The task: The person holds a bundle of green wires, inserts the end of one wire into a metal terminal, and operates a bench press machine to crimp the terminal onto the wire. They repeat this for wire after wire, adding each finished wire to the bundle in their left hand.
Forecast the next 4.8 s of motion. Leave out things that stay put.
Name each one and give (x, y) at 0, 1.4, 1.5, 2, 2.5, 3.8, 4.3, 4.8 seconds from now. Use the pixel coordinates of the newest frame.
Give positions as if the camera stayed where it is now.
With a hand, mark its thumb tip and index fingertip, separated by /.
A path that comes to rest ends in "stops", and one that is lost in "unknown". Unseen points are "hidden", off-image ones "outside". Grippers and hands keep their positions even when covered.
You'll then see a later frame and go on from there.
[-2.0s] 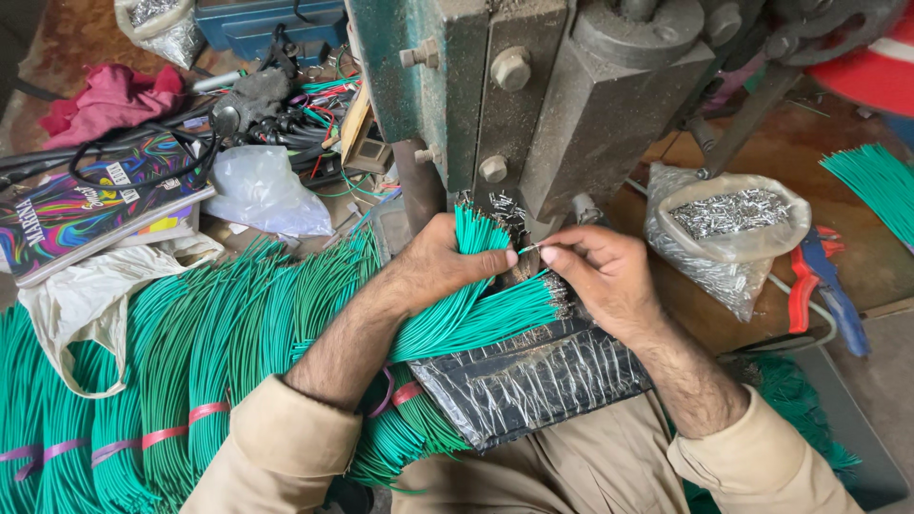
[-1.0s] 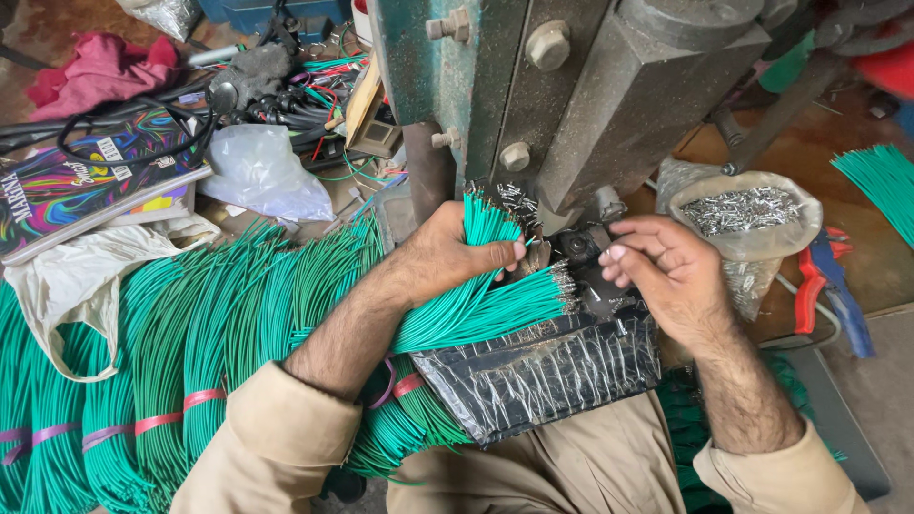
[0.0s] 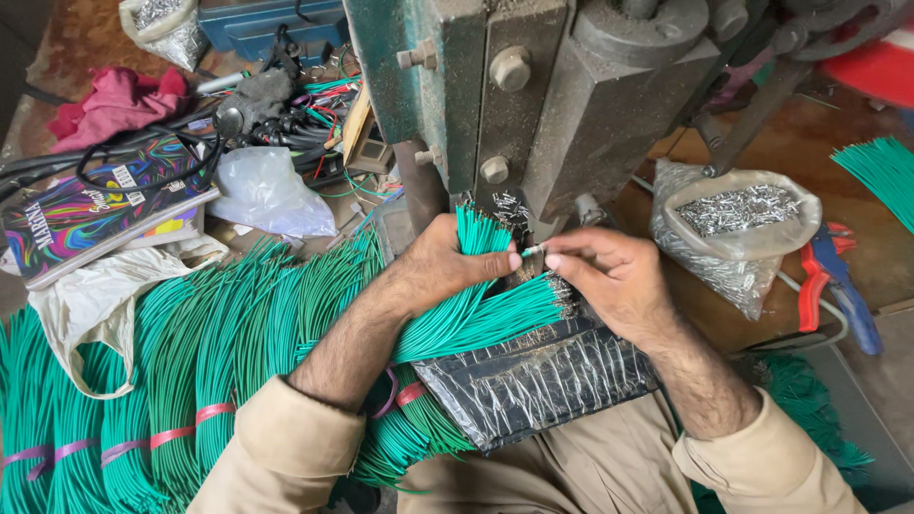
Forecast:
small metal terminal: hidden hidden hidden hidden (605, 278) (539, 246) hidden hidden
small metal terminal: hidden hidden hidden hidden hidden hidden (595, 292) (548, 244)
right hand: (557, 264)/(549, 250) (574, 251)/(572, 238) (567, 249)/(565, 242) (552, 252)/(550, 250) (610, 279)/(602, 268) (550, 251)/(545, 247) (608, 292)/(611, 284) (563, 245)/(559, 236)

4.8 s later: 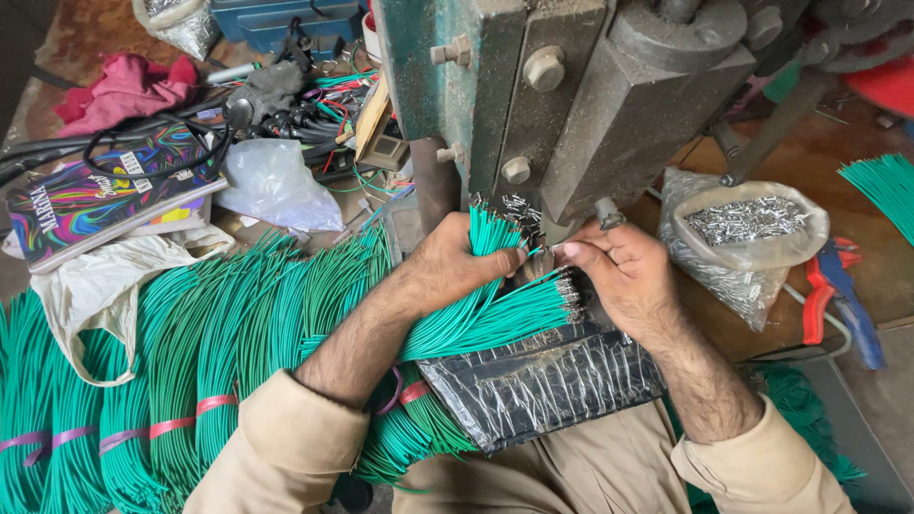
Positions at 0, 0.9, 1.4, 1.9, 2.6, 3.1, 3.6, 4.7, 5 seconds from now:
small metal terminal: hidden (624, 332) (554, 249) hidden hidden hidden hidden hidden hidden
small metal terminal: hidden hidden hidden hidden hidden hidden (615, 312) (553, 253) (548, 250)
right hand: (569, 250)/(565, 240) (631, 342)/(627, 322) (572, 256)/(568, 237) (556, 254)/(556, 255) (721, 238)/(720, 217) (712, 236)/(706, 229) (623, 318)/(616, 307) (561, 252)/(559, 250) (556, 255)/(550, 248)

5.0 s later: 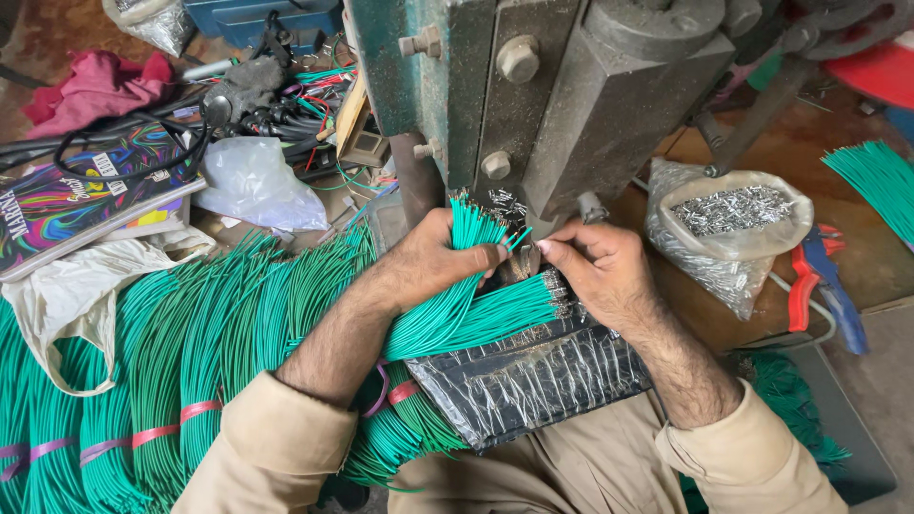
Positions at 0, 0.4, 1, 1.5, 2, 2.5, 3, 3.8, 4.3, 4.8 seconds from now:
right hand: (544, 248)/(539, 242) (556, 236)/(557, 233) (551, 243)/(556, 239) (565, 231)/(565, 214) (604, 309)/(601, 292) (619, 266)/(619, 238) (639, 288)/(627, 267) (566, 249)/(559, 240) (551, 249)/(548, 243) (557, 247)/(548, 239)

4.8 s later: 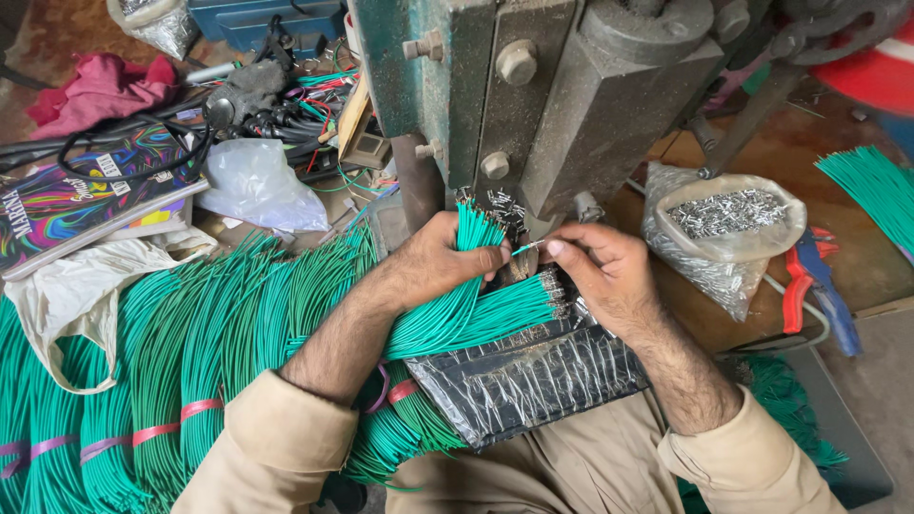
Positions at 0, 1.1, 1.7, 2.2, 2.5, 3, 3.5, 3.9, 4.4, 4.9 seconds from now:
small metal terminal: hidden hidden hidden (590, 304) (574, 249) (538, 248) (532, 247) (536, 246) stops
left hand: (506, 257)/(497, 269) (508, 259)/(506, 260) (503, 257)/(499, 263) (512, 263)/(518, 259) (512, 264)/(514, 255) (514, 263)/(515, 261) (508, 257)/(503, 264) (508, 259)/(508, 257) (516, 266)/(518, 261) (521, 271)/(518, 260)
right hand: (555, 249)/(546, 241) (558, 250)/(553, 243) (547, 255)/(540, 247) (601, 308)/(606, 299) (593, 251)/(585, 241) (550, 250)/(544, 249) (546, 250)/(543, 248) (550, 253)/(545, 244) stops

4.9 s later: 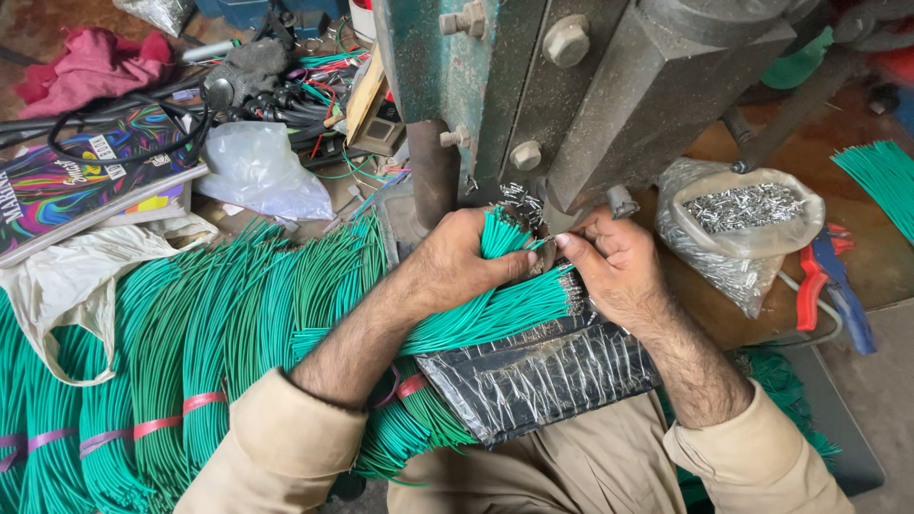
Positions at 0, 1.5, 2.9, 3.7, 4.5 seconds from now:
bundle of green wires: (481, 286) (474, 284) (468, 284) (457, 281) (460, 281)
small metal terminal: hidden hidden hidden (559, 265) (549, 238)
left hand: (531, 264)/(527, 252) (526, 256)/(527, 248) (521, 256)/(521, 242) (512, 247)/(515, 240) (513, 250)/(509, 254)
right hand: (564, 242)/(556, 234) (628, 278)/(618, 263) (558, 245)/(552, 241) (579, 263)/(572, 253) (572, 245)/(565, 228)

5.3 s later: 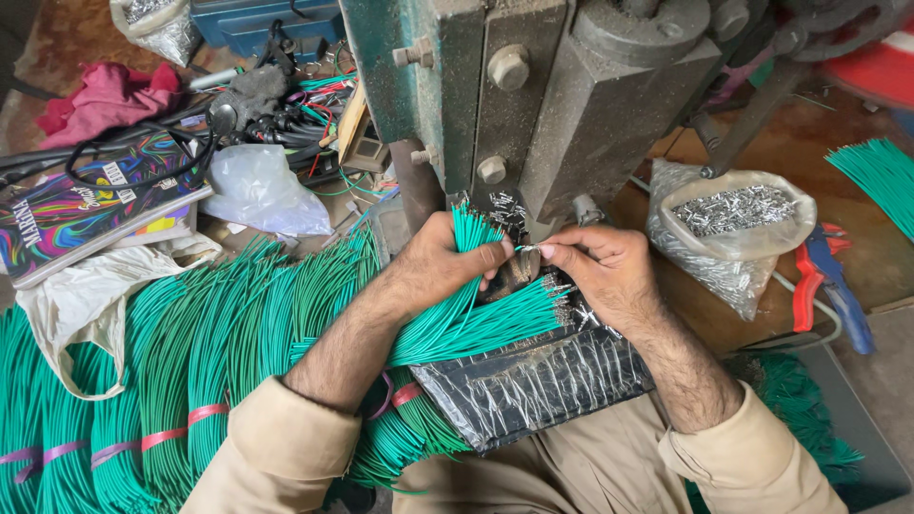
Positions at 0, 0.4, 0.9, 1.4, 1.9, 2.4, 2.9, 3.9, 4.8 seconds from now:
small metal terminal: hidden hidden hidden (617, 295) (546, 247) hidden hidden hidden hidden
left hand: (508, 252)/(501, 263) (515, 254)/(510, 261) (511, 257)/(507, 261) (513, 268)/(513, 268) (511, 259)/(509, 267) (512, 260)/(505, 266) (505, 260)/(517, 257) (515, 258)/(514, 263) (518, 263)/(520, 265)
right hand: (547, 251)/(543, 244) (548, 253)/(543, 247) (578, 273)/(569, 261) (629, 303)/(625, 291) (562, 247)/(554, 242) (552, 250)/(550, 252) (614, 285)/(607, 271) (554, 252)/(548, 250) (606, 307)/(605, 293)

